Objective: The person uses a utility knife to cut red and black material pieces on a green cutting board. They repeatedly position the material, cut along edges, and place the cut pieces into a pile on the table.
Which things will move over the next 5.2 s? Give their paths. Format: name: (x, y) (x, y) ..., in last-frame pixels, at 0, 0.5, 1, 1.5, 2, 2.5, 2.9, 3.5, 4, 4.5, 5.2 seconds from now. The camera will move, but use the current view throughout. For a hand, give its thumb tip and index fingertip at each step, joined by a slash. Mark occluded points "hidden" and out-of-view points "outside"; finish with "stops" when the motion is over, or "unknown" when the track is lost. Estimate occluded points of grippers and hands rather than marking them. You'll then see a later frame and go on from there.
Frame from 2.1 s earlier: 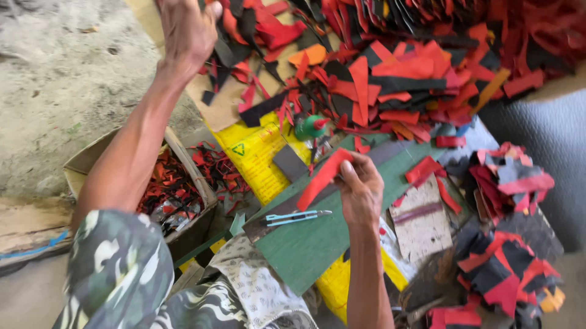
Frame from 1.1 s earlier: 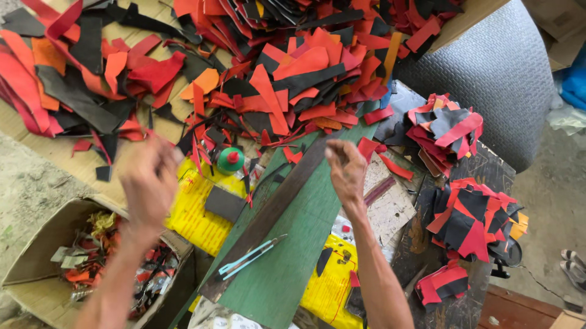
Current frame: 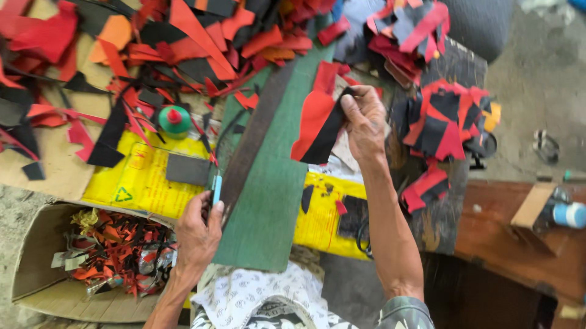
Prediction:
red and black leather piece: (320, 126) (294, 153) (293, 150) (344, 141) (367, 147) stops
right hand: (346, 96)/(351, 90) (313, 155)/(319, 143) (296, 174)/(304, 170) (340, 160)/(342, 156) (362, 162)/(368, 154) (358, 165)/(363, 157) (357, 165)/(364, 156) (357, 164)/(364, 154) (357, 168)/(368, 157) (360, 165)/(362, 150) (355, 168)/(358, 157)

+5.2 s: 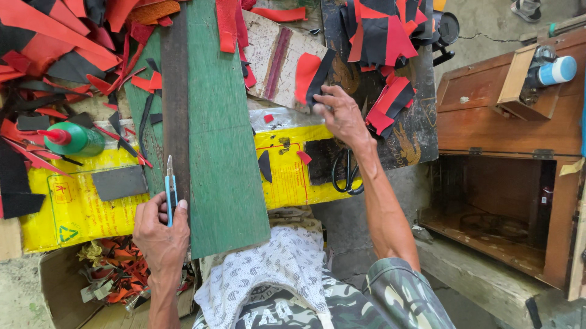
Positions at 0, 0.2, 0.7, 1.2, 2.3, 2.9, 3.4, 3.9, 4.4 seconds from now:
light blue utility knife: (170, 192) (170, 192) (171, 193) (178, 194) hidden (181, 203) stops
red and black leather piece: (312, 78) (314, 73) (311, 84) (312, 83) (309, 98) (320, 90) (181, 149) (176, 144) outside
left hand: (183, 202)/(165, 193) (182, 203)/(165, 195) (183, 204)/(166, 195) (186, 204)/(167, 191) (292, 114)/(300, 69) (314, 80)/(314, 61) (100, 102)/(116, 107) (175, 160)/(174, 158) outside
right hand: (315, 108)/(315, 95) (324, 99)/(323, 92) (316, 103)/(318, 83) (313, 79)/(332, 48) (291, 132)/(312, 80) (328, 89)/(343, 67) (250, 157)/(256, 155) (172, 118)/(166, 110) outside

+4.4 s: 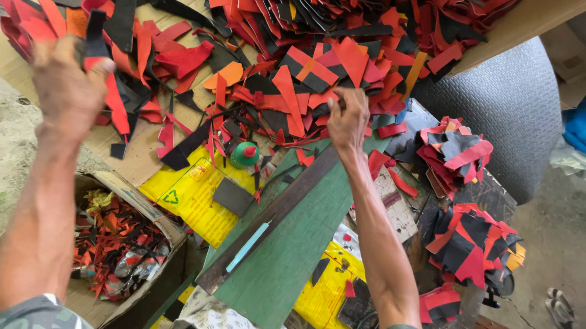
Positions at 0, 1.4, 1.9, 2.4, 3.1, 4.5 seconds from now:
light blue utility knife: (248, 246) (248, 246) (248, 246) (248, 246) (244, 233) (247, 214)
red and black patch with orange stripe: (309, 67) (376, 231) (370, 232) (370, 231) (473, 172) (471, 151)
left hand: (110, 64)/(80, 45) (184, 174)/(176, 152) (185, 187)/(182, 173) (220, 251)/(212, 225) (231, 240)/(224, 234) (239, 230)/(231, 226)
right hand: (331, 98)/(336, 89) (386, 237)/(401, 220) (369, 240)/(389, 222) (358, 235)/(392, 230) (484, 174)/(492, 168) (404, 136)/(415, 128)

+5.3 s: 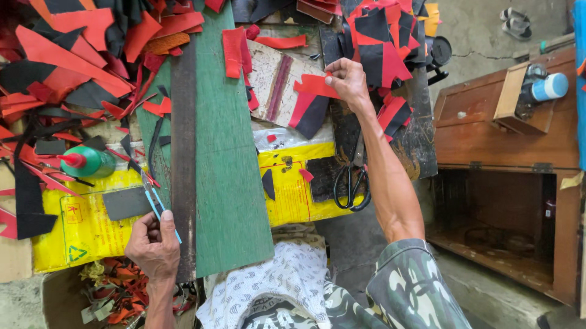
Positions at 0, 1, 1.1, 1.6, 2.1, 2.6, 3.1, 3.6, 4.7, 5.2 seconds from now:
light blue utility knife: (157, 207) (156, 206) (155, 206) (156, 206) (146, 231) (166, 243) (164, 244) (163, 244) (162, 246) (179, 247)
left hand: (166, 212)/(159, 214) (164, 212)/(159, 216) (165, 212)/(159, 216) (165, 215)/(159, 219) (159, 240)/(155, 239) (189, 250)/(159, 241) (193, 252)/(155, 247) (194, 253)/(156, 247) (194, 256)/(157, 256) (201, 253)/(164, 245)
right hand: (323, 76)/(323, 65) (322, 83)/(323, 68) (319, 86)/(322, 71) (289, 136)/(304, 83) (290, 130)/(302, 79) (297, 121)/(303, 100) (316, 121)/(329, 105) (307, 119)/(326, 99) (293, 127)/(317, 97) (294, 127)/(307, 74)

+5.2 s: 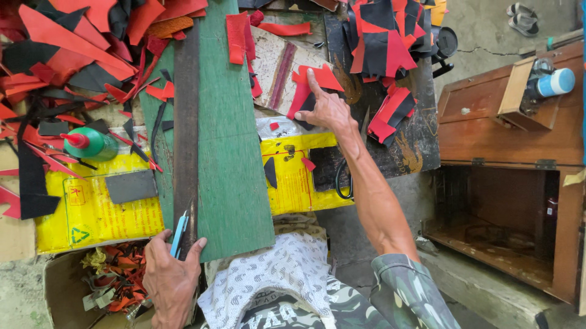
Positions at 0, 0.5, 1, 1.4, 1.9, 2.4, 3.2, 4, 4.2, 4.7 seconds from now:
light blue utility knife: (180, 233) (182, 232) (183, 239) (190, 243) (194, 231) (196, 223) (214, 218) (148, 242) (127, 247) (122, 249)
long dark metal ruler: (186, 139) (186, 139) (186, 139) (186, 139) (186, 139) (186, 139) (205, 144) (180, 166) (173, 172) (169, 173)
orange-red, crimson and black patch: (309, 90) (309, 90) (321, 83) (261, 125) (254, 125) (252, 124) (253, 111) (252, 100) stops
left hand: (202, 241)/(166, 233) (200, 241)/(165, 232) (213, 247)/(175, 241) (208, 250)/(186, 254) (212, 233)/(178, 227) (212, 229)/(193, 230) (224, 227)/(209, 219) (177, 250)/(183, 242) (155, 257)/(163, 245) (150, 261)/(158, 250)
right hand: (296, 118)/(311, 65) (298, 118)/(311, 68) (319, 103)/(335, 64) (273, 143)/(269, 106) (265, 144)/(264, 109) (262, 144)/(260, 109) (263, 128)/(260, 105) (259, 120)/(263, 92) (209, 126)/(213, 88) (179, 103)/(176, 100)

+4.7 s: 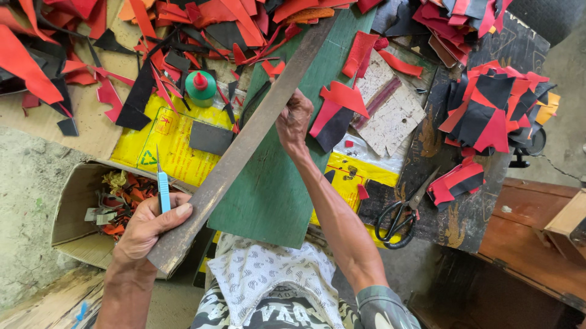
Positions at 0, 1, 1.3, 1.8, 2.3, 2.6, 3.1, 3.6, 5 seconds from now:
light blue utility knife: (164, 187) (187, 243) (223, 197) (242, 202) (260, 197) (257, 198) (259, 202) (259, 202) (272, 125)
long dark metal ruler: (247, 143) (267, 158) (281, 137) (291, 133) (293, 130) (291, 130) (291, 134) (292, 133) (287, 139)
orange-red, crimson and black patch: (336, 112) (337, 112) (337, 114) (315, 116) (309, 113) stops
left hand: (181, 210)/(191, 203) (212, 251)/(219, 243) (247, 208)/(248, 203) (260, 212)/(257, 221) (267, 206)/(253, 222) (264, 206)/(252, 219) (266, 210)/(252, 223) (265, 210)/(254, 222) (273, 121)/(278, 119)
right hand: (272, 85)/(271, 81) (327, 137)/(366, 115) (330, 139)/(356, 114) (301, 153)/(307, 132) (308, 142)/(324, 119) (307, 141)/(325, 111) (307, 145)/(324, 115) (308, 145)/(325, 114) (288, 160)/(302, 97)

